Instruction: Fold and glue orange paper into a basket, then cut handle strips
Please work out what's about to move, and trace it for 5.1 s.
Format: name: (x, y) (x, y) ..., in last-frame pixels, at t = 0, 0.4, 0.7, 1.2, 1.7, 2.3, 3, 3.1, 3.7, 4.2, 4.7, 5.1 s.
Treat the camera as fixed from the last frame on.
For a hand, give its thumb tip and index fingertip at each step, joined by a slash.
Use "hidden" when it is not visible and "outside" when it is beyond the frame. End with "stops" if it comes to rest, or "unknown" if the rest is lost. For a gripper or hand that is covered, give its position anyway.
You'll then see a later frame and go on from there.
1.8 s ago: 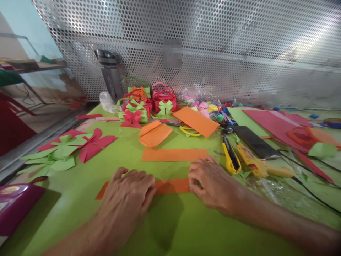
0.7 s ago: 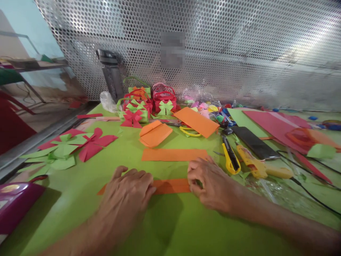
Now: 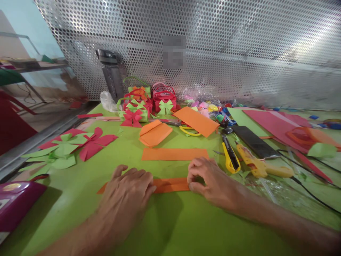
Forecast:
folded orange paper strip: (159, 186) (159, 186) (159, 187) (161, 186) (161, 186) (162, 186) (159, 185) (158, 186) (155, 185) (153, 184) (152, 186) (150, 188)
left hand: (148, 182)/(146, 193) (149, 182)/(146, 194) (149, 183)/(146, 194) (148, 182)/(154, 187) (151, 194)/(164, 196) (153, 196)/(164, 197) (148, 192)/(167, 190) (147, 191)/(167, 191) (158, 189)/(160, 190) (147, 187)/(160, 189) (136, 189)/(147, 197) (137, 189)/(151, 190)
right hand: (192, 184)/(194, 191) (194, 185)/(195, 194) (195, 185)/(197, 194) (194, 185)/(188, 188) (190, 199)/(172, 193) (196, 200)/(182, 193) (230, 153)/(219, 147) (240, 141)/(230, 135) (176, 183)/(170, 188) (171, 188)/(166, 187) (171, 187)/(168, 188) (159, 191)/(154, 189)

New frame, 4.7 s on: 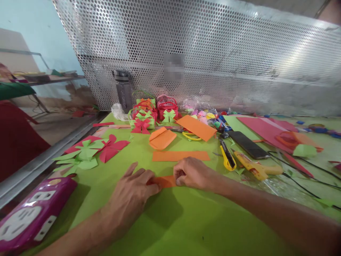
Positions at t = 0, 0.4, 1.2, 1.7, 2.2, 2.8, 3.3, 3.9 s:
left hand: (150, 184)/(159, 192) (152, 183)/(163, 185) (145, 178)/(148, 185) (143, 178)/(142, 185) (140, 177)/(136, 186) (139, 177)/(135, 186) (139, 177)/(135, 185) (139, 178)/(147, 174)
right hand: (180, 183)/(176, 183) (170, 186)/(165, 185) (179, 184)/(179, 185) (181, 183)/(181, 186) (179, 180)/(181, 185) (179, 178)/(185, 185) (180, 178)/(185, 184) (178, 178)/(179, 178)

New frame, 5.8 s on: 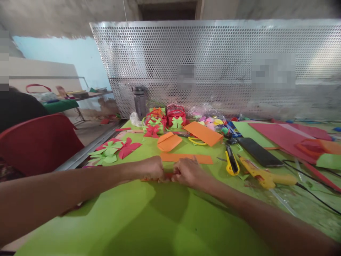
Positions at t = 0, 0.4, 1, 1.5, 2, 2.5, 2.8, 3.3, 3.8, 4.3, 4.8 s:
right hand: (176, 178)/(179, 180) (176, 178)/(179, 181) (176, 178)/(180, 182) (172, 180)/(177, 178) (180, 181)/(183, 172) (180, 84)/(181, 101) (131, 131)/(139, 137) (179, 183)/(183, 181) (199, 183)/(202, 182) (208, 174)/(213, 178) (193, 181)/(185, 175)

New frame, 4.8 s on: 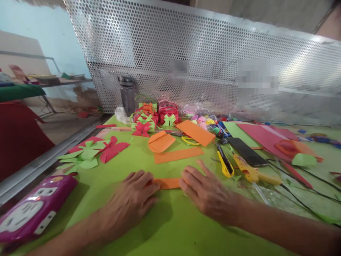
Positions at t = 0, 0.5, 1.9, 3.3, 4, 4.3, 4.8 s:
folded orange paper strip: (166, 184) (162, 193) (162, 192) (161, 193) (161, 189) (159, 189) (158, 191)
left hand: (157, 196)/(161, 189) (159, 195)/(159, 201) (153, 185)/(148, 199) (145, 192)/(148, 203) (158, 191)/(169, 187) (159, 192)/(160, 192) (152, 190)/(149, 199)
right hand: (190, 188)/(181, 181) (182, 192)/(182, 197) (190, 184)/(192, 192) (192, 183)/(193, 192) (187, 190)/(181, 191) (190, 189)/(187, 193) (176, 193)/(183, 188)

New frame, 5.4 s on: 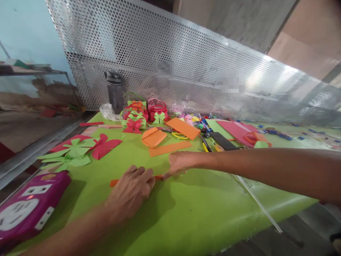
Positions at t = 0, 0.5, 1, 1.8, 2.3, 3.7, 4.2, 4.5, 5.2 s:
left hand: (151, 178)/(149, 185) (146, 178)/(149, 185) (149, 178)/(148, 185) (146, 179)/(149, 184) (153, 178)/(157, 178) (138, 175)/(136, 182) (135, 175)/(130, 185) (134, 176)/(130, 184) (130, 178)/(127, 185)
right hand: (161, 182)/(178, 175) (182, 175)/(192, 173) (173, 167)/(180, 167) (190, 165)/(194, 166) (162, 178)/(161, 174) (171, 174)/(174, 180) (169, 174)/(173, 181) stops

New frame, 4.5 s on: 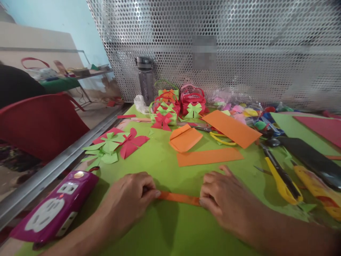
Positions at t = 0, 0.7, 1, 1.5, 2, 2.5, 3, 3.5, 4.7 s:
folded orange paper strip: (180, 198) (178, 197) (178, 198) (179, 198) (179, 197) (185, 197) (187, 199) (187, 198) (200, 204)
left hand: (156, 190)/(152, 199) (152, 189)/(148, 198) (151, 189)/(148, 200) (152, 188)/(149, 200) (152, 189)/(151, 195) (159, 193)/(196, 195) (153, 196)/(185, 200) (116, 203)/(146, 200) (202, 207)/(182, 208)
right hand: (203, 199)/(209, 211) (203, 200)/(209, 210) (202, 200)/(209, 211) (205, 198)/(212, 211) (203, 199)/(210, 205) (206, 198)/(205, 197) (206, 199)/(208, 199) (205, 199)/(209, 200) (218, 202)/(219, 206)

